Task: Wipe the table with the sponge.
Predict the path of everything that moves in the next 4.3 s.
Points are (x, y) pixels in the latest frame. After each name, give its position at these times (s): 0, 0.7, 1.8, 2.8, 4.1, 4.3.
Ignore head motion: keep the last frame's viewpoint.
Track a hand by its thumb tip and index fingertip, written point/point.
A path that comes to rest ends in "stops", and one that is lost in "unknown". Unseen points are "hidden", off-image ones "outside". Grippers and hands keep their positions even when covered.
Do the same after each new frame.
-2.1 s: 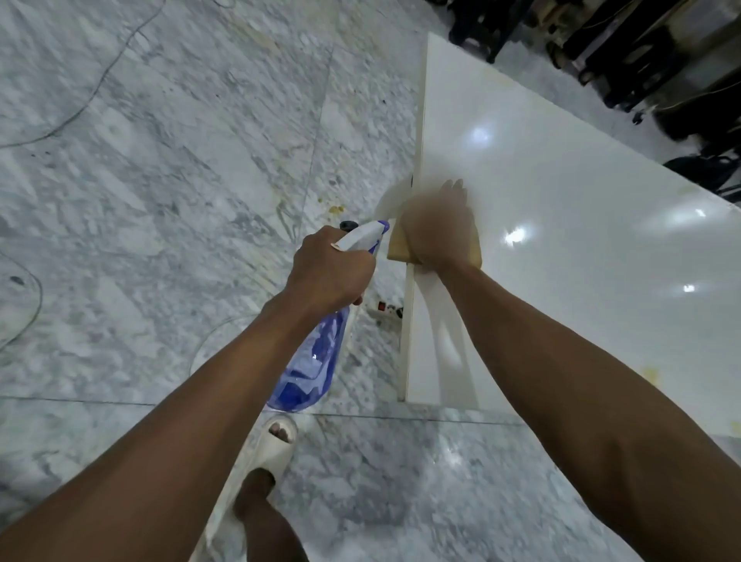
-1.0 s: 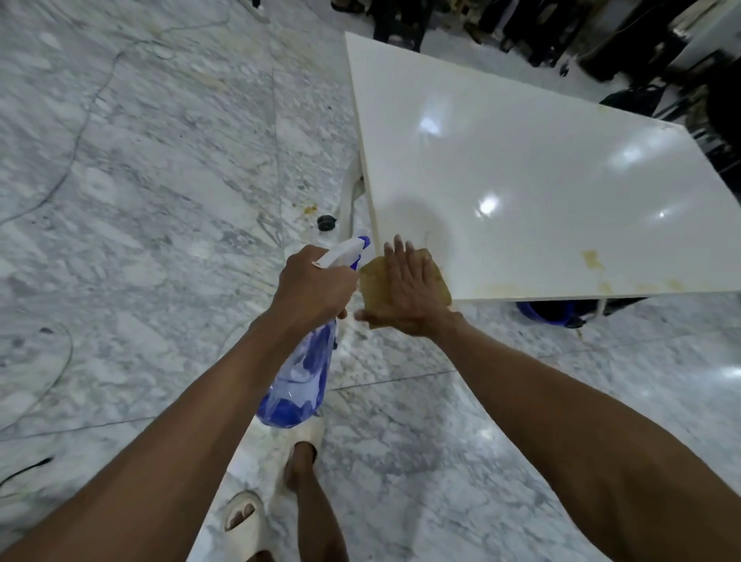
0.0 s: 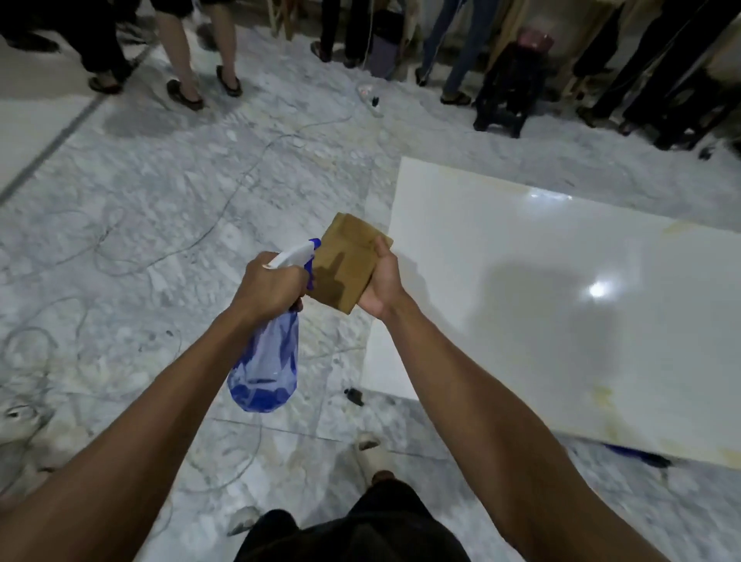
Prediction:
clear blue spray bottle: (273, 336) (382, 478) (543, 504) (517, 505) (690, 552) (725, 561)
folded tan sponge cloth: (347, 262) (354, 313) (444, 328) (385, 378) (544, 407) (565, 410)
left hand: (294, 285)/(307, 290) (367, 402)/(371, 374) (512, 449)/(489, 436) (474, 460)/(471, 458) (661, 500)/(637, 492) (691, 511)/(674, 500)
right hand: (373, 234)/(340, 243) (366, 268)/(330, 295) (447, 321)/(432, 329) (392, 404)/(356, 396) (550, 432)/(532, 418) (577, 435)/(551, 428)

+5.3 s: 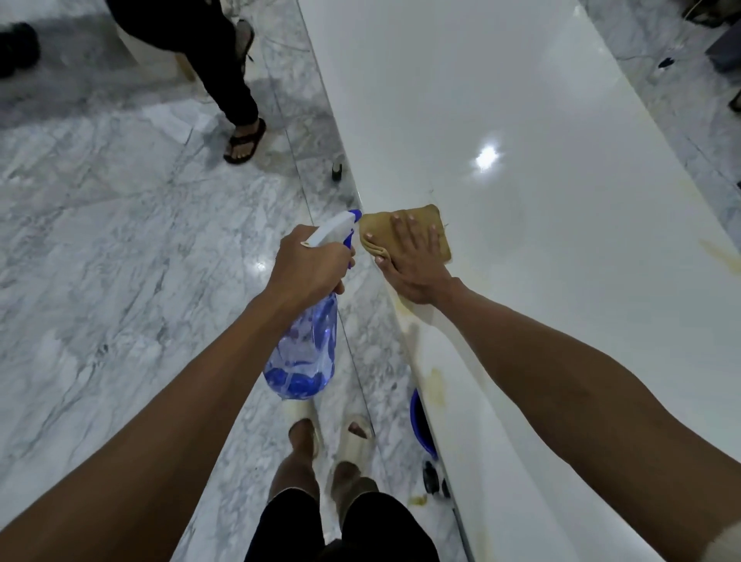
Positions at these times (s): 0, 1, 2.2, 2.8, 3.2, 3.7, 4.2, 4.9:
clear blue spray bottle: (310, 320) outside outside outside outside (171, 198) (135, 17) outside
folded tan sponge cloth: (405, 236) (483, 475) outside outside (403, 452) (293, 91) outside outside
left hand: (333, 261)/(348, 262) outside/(424, 561) outside outside outside (195, 103)/(223, 119) outside outside
right hand: (382, 258)/(379, 227) (450, 504)/(444, 465) outside outside (479, 426)/(401, 403) (334, 29)/(284, 57) outside outside

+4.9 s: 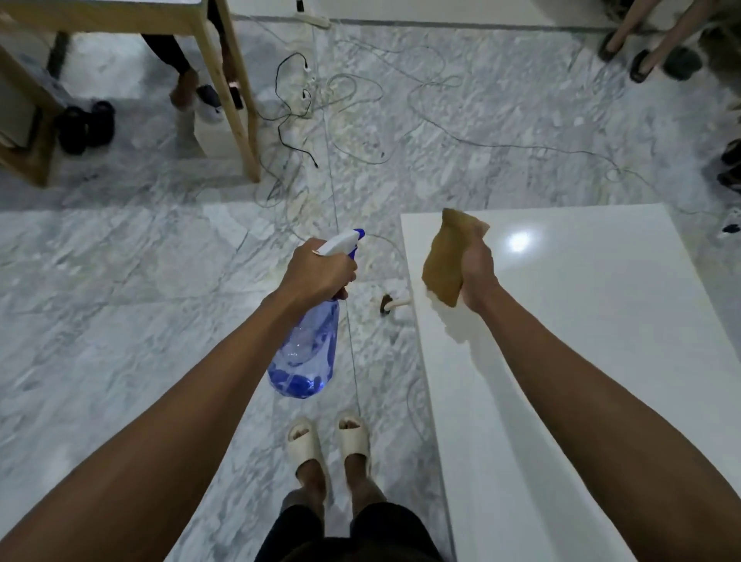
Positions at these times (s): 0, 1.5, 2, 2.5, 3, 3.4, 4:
clear blue spray bottle: (310, 326) (334, 388) (347, 483) outside outside outside outside
folded tan sponge cloth: (450, 255) (433, 269) (450, 349) (467, 443) outside outside outside
left hand: (347, 265)/(357, 254) (351, 338)/(357, 341) (373, 431)/(379, 429) (396, 552)/(402, 532) outside outside outside
right hand: (457, 218)/(435, 236) (404, 257)/(434, 232) (419, 335)/(449, 309) (433, 429)/(464, 398) outside/(495, 541) outside outside

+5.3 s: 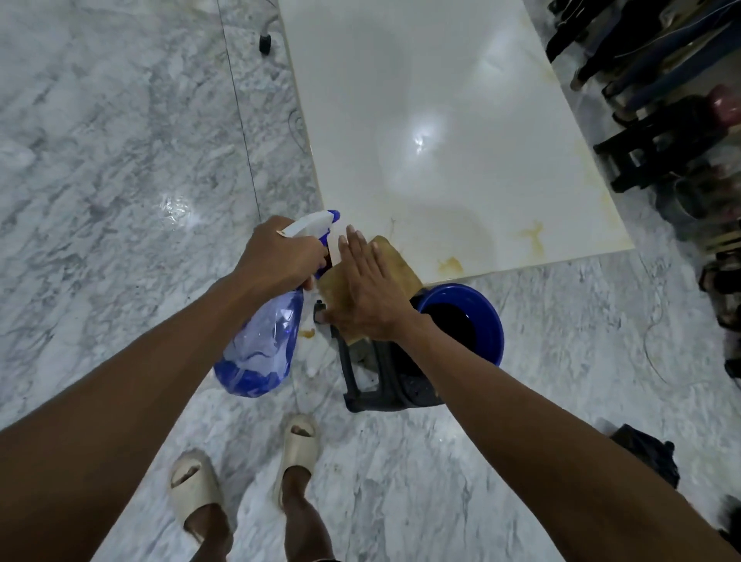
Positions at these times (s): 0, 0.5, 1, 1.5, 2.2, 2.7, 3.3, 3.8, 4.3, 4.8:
clear blue spray bottle: (271, 316) (241, 323) (339, 144) (447, 67) (539, 84) (593, 138) (551, 157) (541, 160) (501, 140) (420, 149)
folded tan sponge cloth: (368, 287) (358, 283) (538, 166) (574, 94) (646, 160) (695, 208) (616, 225) (605, 227) (562, 235) (492, 242)
left hand: (315, 257)/(319, 251) (305, 258)/(327, 251) (461, 67)/(476, 87) (531, 36)/(531, 35) (650, 95)/(617, 99) (672, 133)/(656, 145) (604, 151)/(587, 169) (594, 159)/(579, 177) (566, 142)/(548, 163) (479, 159)/(473, 170)
right hand: (317, 317)/(343, 241) (354, 293)/(347, 263) (621, 165)/(569, 140) (638, 86)/(592, 70) (709, 169)/(669, 145) (703, 197)/(676, 199) (595, 202)/(611, 204) (589, 205)/(602, 203) (543, 208)/(545, 220) (478, 211)/(504, 223)

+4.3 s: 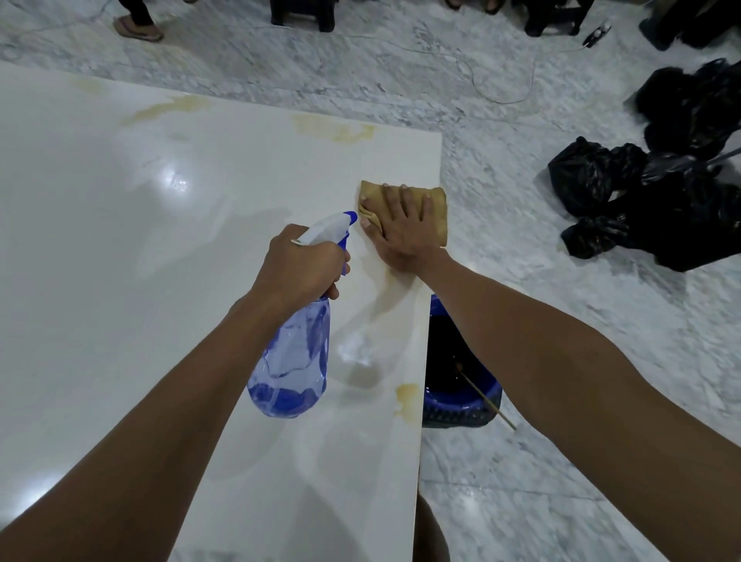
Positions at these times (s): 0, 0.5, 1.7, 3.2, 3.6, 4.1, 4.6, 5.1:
clear blue spray bottle: (296, 329) (269, 468) outside (488, 243) (446, 169) (416, 178) (427, 186) (453, 220)
folded tan sponge cloth: (403, 214) (396, 334) outside (551, 169) (495, 123) (423, 136) (422, 140) (428, 167)
left hand: (339, 254)/(346, 266) (317, 392)/(328, 401) outside (542, 167)/(528, 191) (474, 111)/(468, 108) (437, 128)/(433, 131) (451, 138)/(446, 137) (490, 175)/(470, 171)
right hand: (366, 224)/(374, 215) (356, 343)/(374, 296) outside (613, 128)/(545, 147) (500, 112)/(477, 118) (402, 139)/(426, 120) (396, 161)/(411, 137) (398, 185)/(376, 182)

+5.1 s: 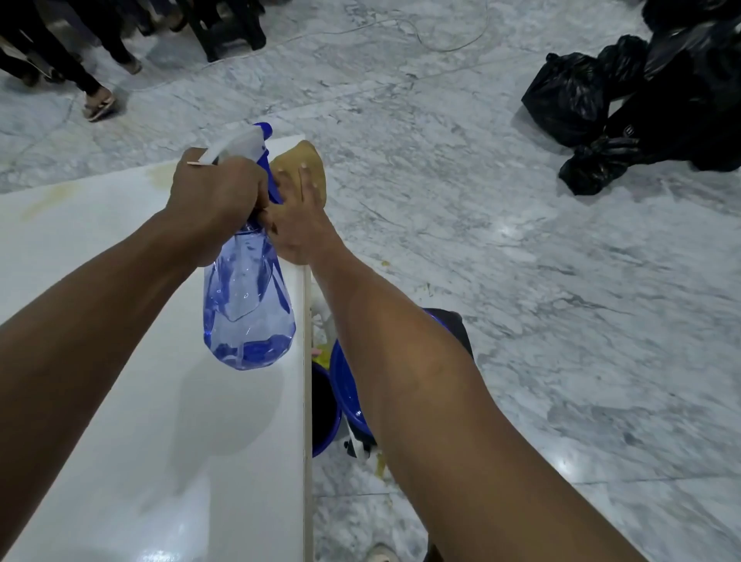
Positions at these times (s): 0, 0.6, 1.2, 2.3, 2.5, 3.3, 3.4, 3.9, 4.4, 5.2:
clear blue spray bottle: (244, 262) (163, 416) outside outside outside hidden hidden outside (439, 120) outside
folded tan sponge cloth: (296, 177) (276, 293) (285, 415) outside outside outside outside (409, 166) outside outside
left hand: (252, 198)/(261, 191) (160, 357)/(186, 317) outside outside outside unknown
right hand: (255, 214)/(252, 211) (244, 343)/(244, 308) (238, 473)/(238, 428) outside outside outside outside (476, 46)/(398, 134) outside outside

